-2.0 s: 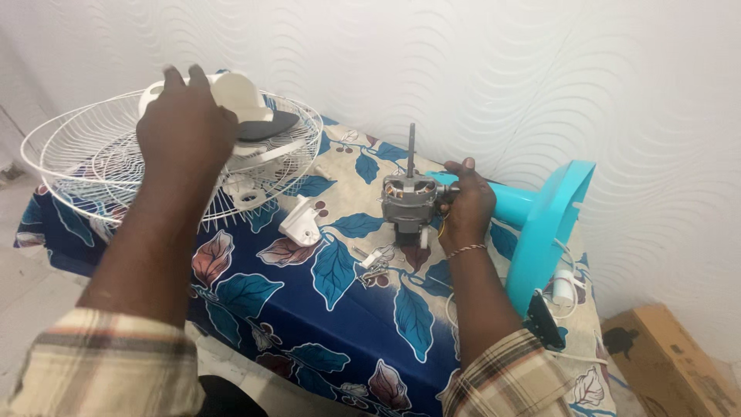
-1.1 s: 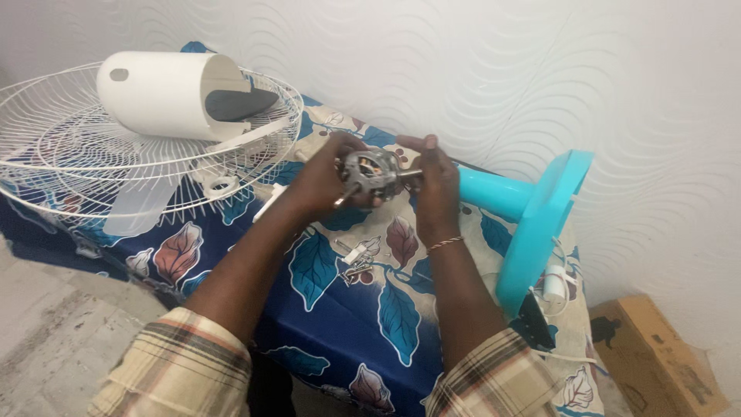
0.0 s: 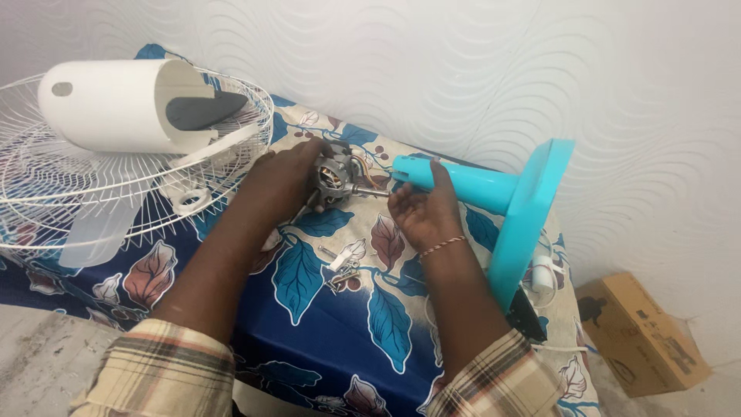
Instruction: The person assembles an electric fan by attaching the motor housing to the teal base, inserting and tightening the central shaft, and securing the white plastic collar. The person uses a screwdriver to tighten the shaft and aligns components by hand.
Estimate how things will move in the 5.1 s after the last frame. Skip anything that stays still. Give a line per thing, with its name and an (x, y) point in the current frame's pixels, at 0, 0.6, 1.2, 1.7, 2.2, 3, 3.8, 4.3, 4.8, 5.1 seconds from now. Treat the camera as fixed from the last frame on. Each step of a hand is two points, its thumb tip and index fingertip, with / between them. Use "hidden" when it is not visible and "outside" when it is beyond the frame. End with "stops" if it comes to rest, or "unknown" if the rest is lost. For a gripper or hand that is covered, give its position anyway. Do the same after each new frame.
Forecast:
metal fan motor: (332, 175) (350, 184) (334, 178) (337, 179) (330, 182) stops
teal fan base: (518, 206) (521, 208) (527, 203) (529, 203) (542, 208) (539, 213) (545, 213) (543, 209) stops
left hand: (317, 184)/(327, 154) (361, 216)/(374, 173) (345, 198)/(356, 155) (363, 145)/(355, 146) (360, 152)/(353, 148) (360, 157)/(352, 149) (360, 148)/(356, 143) (368, 147)/(356, 148) stops
right hand: (438, 161)/(416, 179) (459, 164)/(442, 177) (453, 160)/(442, 176) (454, 160)/(445, 177) (461, 166)/(457, 188) (431, 217)/(428, 218) (382, 204)/(395, 182) (384, 195)/(377, 192) (390, 193)/(391, 189) (393, 172)/(399, 167)

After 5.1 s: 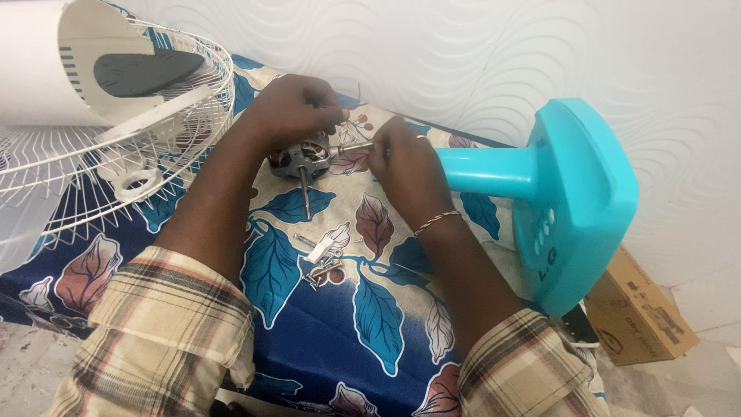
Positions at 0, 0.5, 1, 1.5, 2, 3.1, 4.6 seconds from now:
metal fan motor: (300, 155) (304, 161) (310, 161) (310, 159) (313, 160) stops
left hand: (345, 117)/(333, 120) (360, 120)/(348, 121) (359, 117)/(348, 111) (345, 115)/(353, 129) (346, 116)/(352, 126) (363, 141)/(362, 124) (358, 135)/(359, 123)
right hand: (376, 145)/(383, 139) (380, 135)/(383, 132) (379, 138)/(390, 112) (373, 139)/(378, 122) (371, 147)/(370, 136) (369, 139)/(374, 134) (375, 137)/(377, 135)

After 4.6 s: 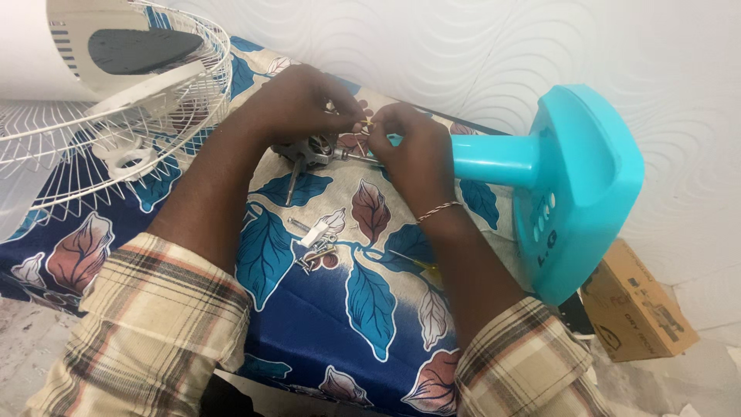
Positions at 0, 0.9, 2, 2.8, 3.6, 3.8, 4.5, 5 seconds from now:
left hand: (357, 122)/(358, 109) (354, 130)/(356, 119) (358, 127)/(360, 117) (365, 112)/(366, 101) (382, 115)/(379, 105) stops
right hand: (374, 123)/(377, 121) (371, 128)/(384, 130) (383, 125)/(392, 80) (383, 125)/(389, 119) (380, 115)/(417, 87) stops

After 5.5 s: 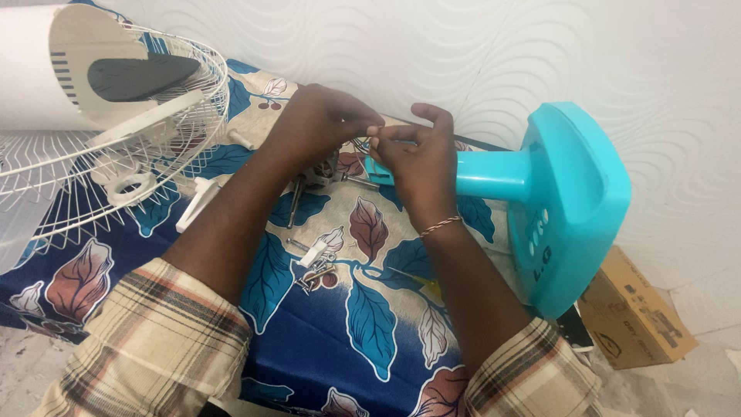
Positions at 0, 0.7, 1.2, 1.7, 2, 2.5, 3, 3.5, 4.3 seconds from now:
left hand: (374, 129)/(375, 120) (378, 132)/(373, 124) (376, 134)/(372, 128) (377, 135)/(370, 127) (375, 136)/(369, 126) (375, 138)/(366, 127) (374, 130)/(370, 128) (375, 139)/(369, 137) (367, 141)/(367, 135)
right hand: (374, 138)/(416, 110) (378, 138)/(423, 104) (376, 146)/(425, 110) (375, 139)/(439, 104) (377, 138)/(437, 99) (383, 139)/(430, 102) (392, 128)/(408, 122) (390, 133)/(408, 112) (402, 130)/(409, 120)

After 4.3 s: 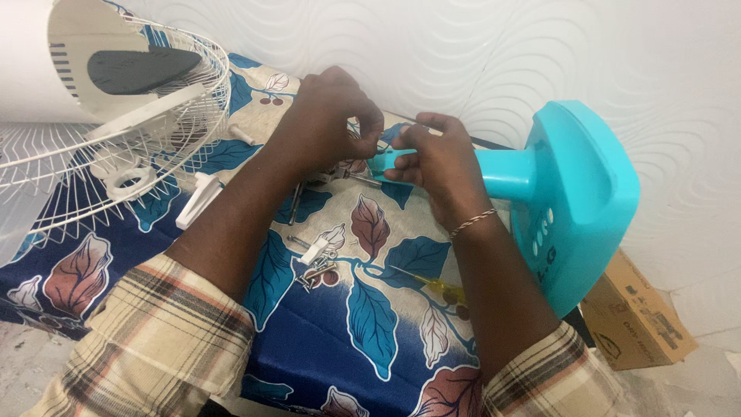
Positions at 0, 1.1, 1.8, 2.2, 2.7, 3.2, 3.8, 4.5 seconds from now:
left hand: (369, 141)/(369, 135) (373, 142)/(367, 130) (394, 134)/(390, 108) (387, 130)/(391, 101) (373, 139)/(369, 107) (370, 138)/(369, 127) (372, 145)/(354, 113) (369, 146)/(353, 117)
right hand: (405, 130)/(412, 120) (386, 143)/(389, 87) (395, 133)/(429, 105) (394, 125)/(421, 98) (381, 141)/(386, 97) (383, 132)/(413, 81) (382, 152)/(382, 100) (394, 140)/(416, 121)

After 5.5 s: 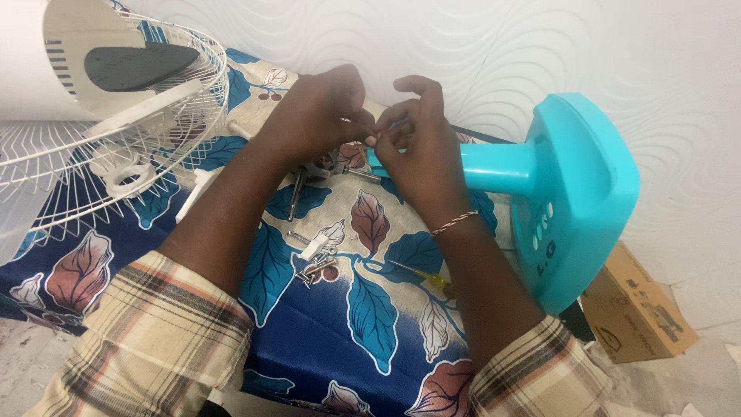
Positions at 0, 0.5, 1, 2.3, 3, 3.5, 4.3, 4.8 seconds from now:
right hand: (373, 138)/(401, 87) (391, 126)/(400, 115) (376, 137)/(391, 120) (387, 131)/(404, 111) (382, 137)/(397, 104) (398, 128)/(383, 90) (401, 128)/(387, 99) (400, 130)/(390, 99)

